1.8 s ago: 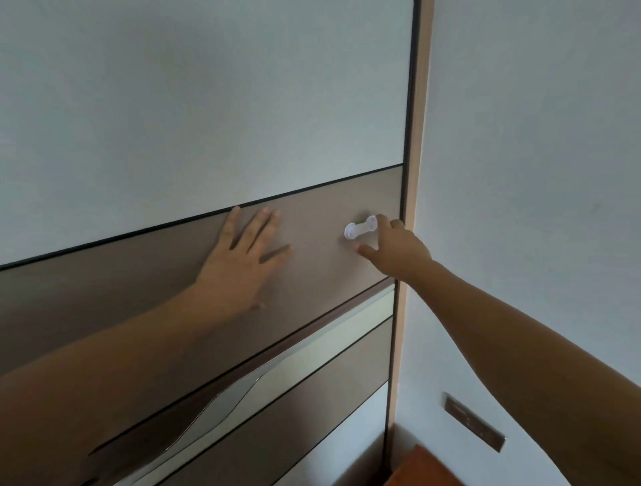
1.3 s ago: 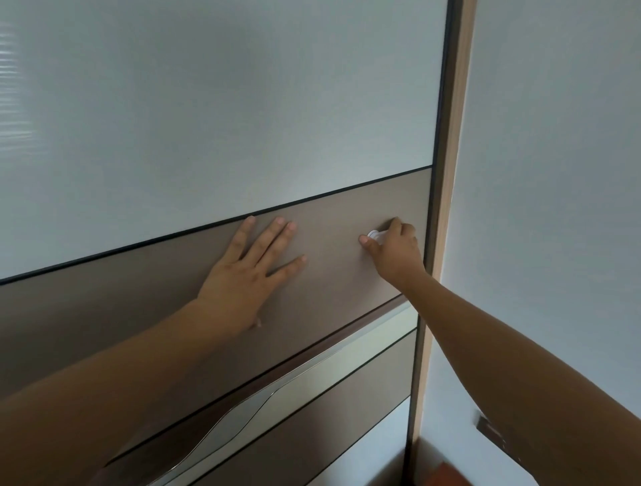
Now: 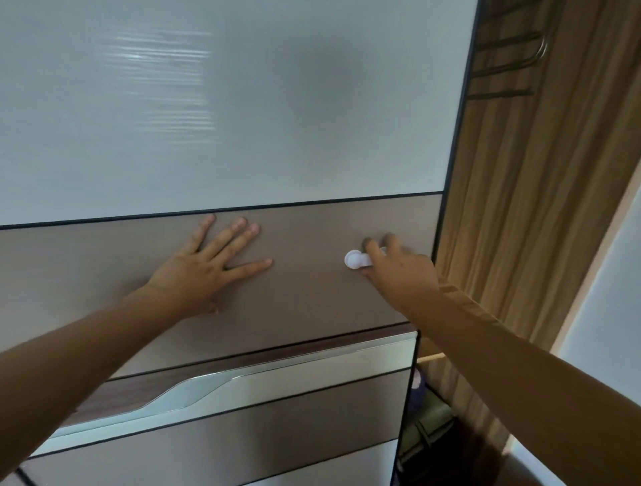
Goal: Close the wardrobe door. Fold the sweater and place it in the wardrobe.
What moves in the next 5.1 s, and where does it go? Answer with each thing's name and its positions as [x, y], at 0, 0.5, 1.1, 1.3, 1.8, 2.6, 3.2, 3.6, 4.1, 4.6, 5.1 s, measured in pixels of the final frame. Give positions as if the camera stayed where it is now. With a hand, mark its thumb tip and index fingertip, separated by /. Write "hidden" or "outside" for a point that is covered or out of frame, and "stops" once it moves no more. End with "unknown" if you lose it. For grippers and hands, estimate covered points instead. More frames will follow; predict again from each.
white and taupe sliding wardrobe door: [210, 273] [137, 283] [72, 299] [57, 302] [27, 308] [9, 309] outside outside outside hidden hidden
left hand: [213, 311]/[264, 253] [115, 316]/[184, 262] [56, 353]/[111, 270] [40, 367]/[91, 274] [10, 387]/[55, 281] [5, 408]/[18, 326] outside unknown
right hand: [370, 279]/[377, 256] [335, 286]/[320, 263] [272, 281]/[250, 264] [252, 278]/[232, 264] [226, 286]/[204, 270] [222, 304]/[199, 280] outside/[99, 477] outside unknown

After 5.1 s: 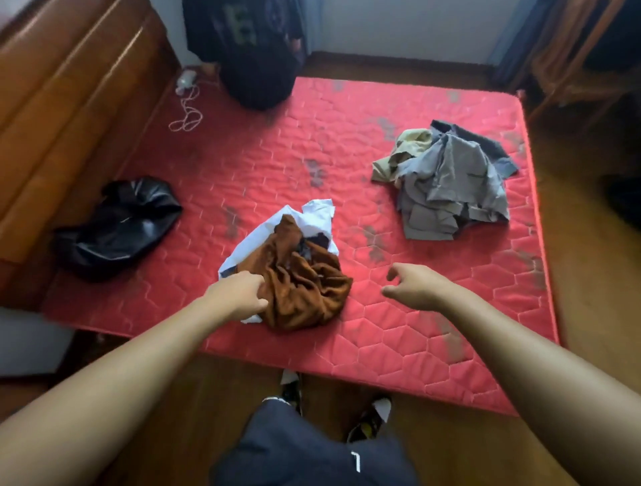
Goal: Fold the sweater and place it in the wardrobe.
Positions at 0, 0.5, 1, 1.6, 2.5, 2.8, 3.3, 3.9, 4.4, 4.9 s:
brown sweater with grey trim: [295, 281] [295, 281] [290, 274] [284, 272] [331, 267] [391, 305] [478, 374] [477, 351] [438, 301] [414, 267]
left hand: [266, 303]/[257, 299] [265, 299]/[264, 288] [287, 284]/[290, 280] [281, 295]/[294, 267] [343, 262]/[351, 200] [354, 286]/[369, 271] [404, 293]/[406, 290] [414, 280]/[420, 248] [370, 246]/[369, 245] [387, 200]/[382, 189]
right hand: [381, 289]/[388, 281] [328, 293]/[333, 291] [297, 282]/[308, 267] [295, 287]/[303, 293] [369, 229]/[366, 222] [445, 237]/[432, 230] outside outside [551, 270]/[546, 266] [478, 212]/[479, 207]

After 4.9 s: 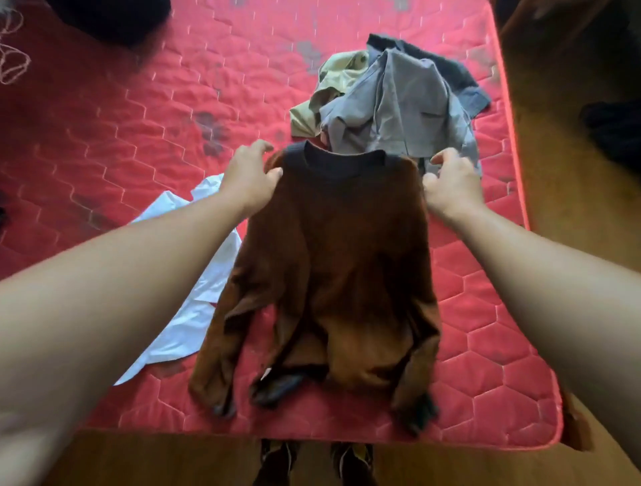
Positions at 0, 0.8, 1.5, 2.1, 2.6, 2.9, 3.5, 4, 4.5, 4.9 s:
brown sweater with grey trim: [340, 276] [335, 277] [329, 281] [329, 285] [333, 297] [333, 297] [329, 292] stops
left hand: [279, 171]/[270, 153] [309, 265]/[302, 240] [282, 353]/[275, 327] [266, 398]/[273, 378] [239, 419]/[246, 403] [252, 385]/[253, 381] [276, 379]/[271, 350] [285, 383]/[285, 342] [290, 312]/[280, 274] [291, 263]/[283, 235]
right hand: [433, 176]/[434, 167] [354, 269]/[364, 243] [363, 353]/[379, 330] [381, 372]/[385, 365] [413, 387]/[430, 386] [414, 391]/[429, 389] [372, 381]/[382, 352] [356, 373]/[367, 339] [353, 307]/[369, 275] [352, 259]/[361, 232]

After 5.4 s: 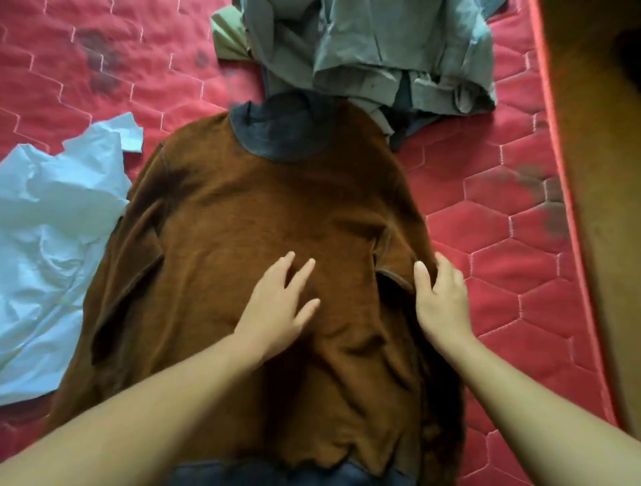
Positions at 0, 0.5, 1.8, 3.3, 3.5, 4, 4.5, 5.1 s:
brown sweater with grey trim: [275, 296] [265, 295] [254, 294] [271, 299] [281, 299] [279, 294] [269, 290] [273, 295]
left hand: [318, 297]/[310, 255] [407, 289]/[411, 295] [297, 336]/[293, 312] [342, 181]/[344, 157] [317, 163]/[324, 154] [363, 165]/[332, 157] [376, 275]/[352, 268] [335, 354]/[318, 345]
right hand: [415, 265]/[435, 254] [456, 313]/[458, 309] [336, 313]/[335, 308] [389, 240]/[365, 245] [420, 233]/[393, 230] [396, 241]/[380, 241] [359, 311]/[367, 293] [356, 369]/[354, 374]

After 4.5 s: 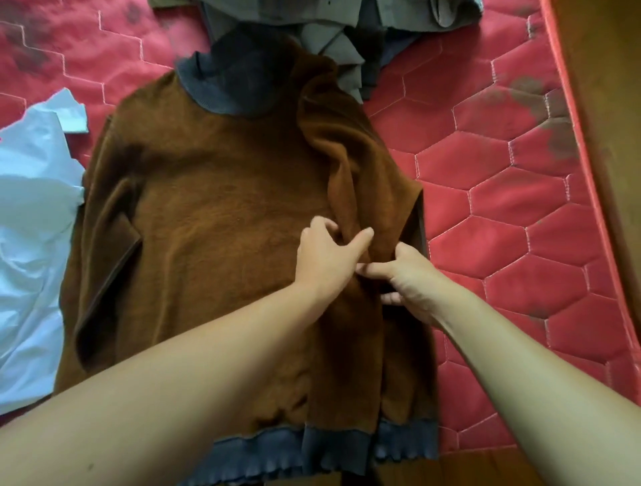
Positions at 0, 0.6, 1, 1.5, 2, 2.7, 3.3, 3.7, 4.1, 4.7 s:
brown sweater with grey trim: [255, 261] [259, 267] [241, 268] [259, 260] [259, 268] [263, 258] [263, 258] [263, 258] [263, 258] [232, 276]
left hand: [367, 226]/[341, 224] [332, 316]/[315, 310] [360, 335]/[366, 352] [314, 416]/[316, 391] [264, 358]/[271, 335] [240, 197]/[228, 161] [211, 143]/[201, 108] [210, 125]/[193, 91] [118, 268]/[91, 239] [68, 323]/[66, 322]
right hand: [353, 267]/[362, 249] [357, 329]/[356, 335] [351, 345]/[353, 355] [348, 419]/[349, 410] [359, 356]/[374, 347] [290, 185]/[316, 143] [294, 145]/[307, 104] [298, 135]/[318, 93] [202, 283]/[211, 235] [44, 404]/[70, 360]

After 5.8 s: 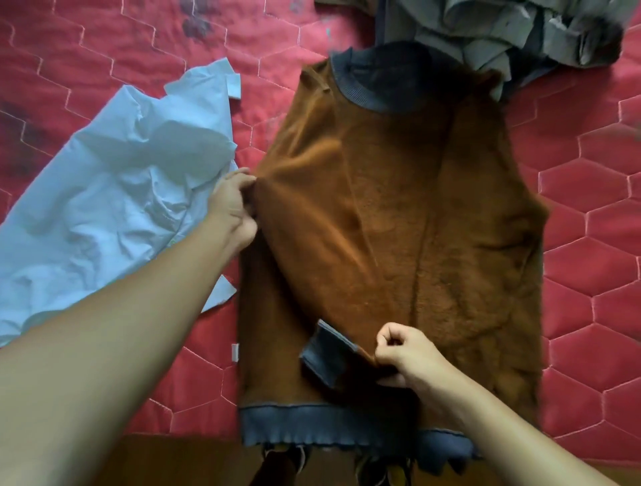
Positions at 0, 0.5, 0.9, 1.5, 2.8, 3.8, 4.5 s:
brown sweater with grey trim: [391, 256] [387, 251] [388, 247] [389, 242] [384, 246] [395, 255] [395, 302]
left hand: [258, 185]/[249, 170] [253, 215]/[253, 181] unknown
right hand: [370, 360]/[375, 354] [376, 412]/[364, 391] unknown

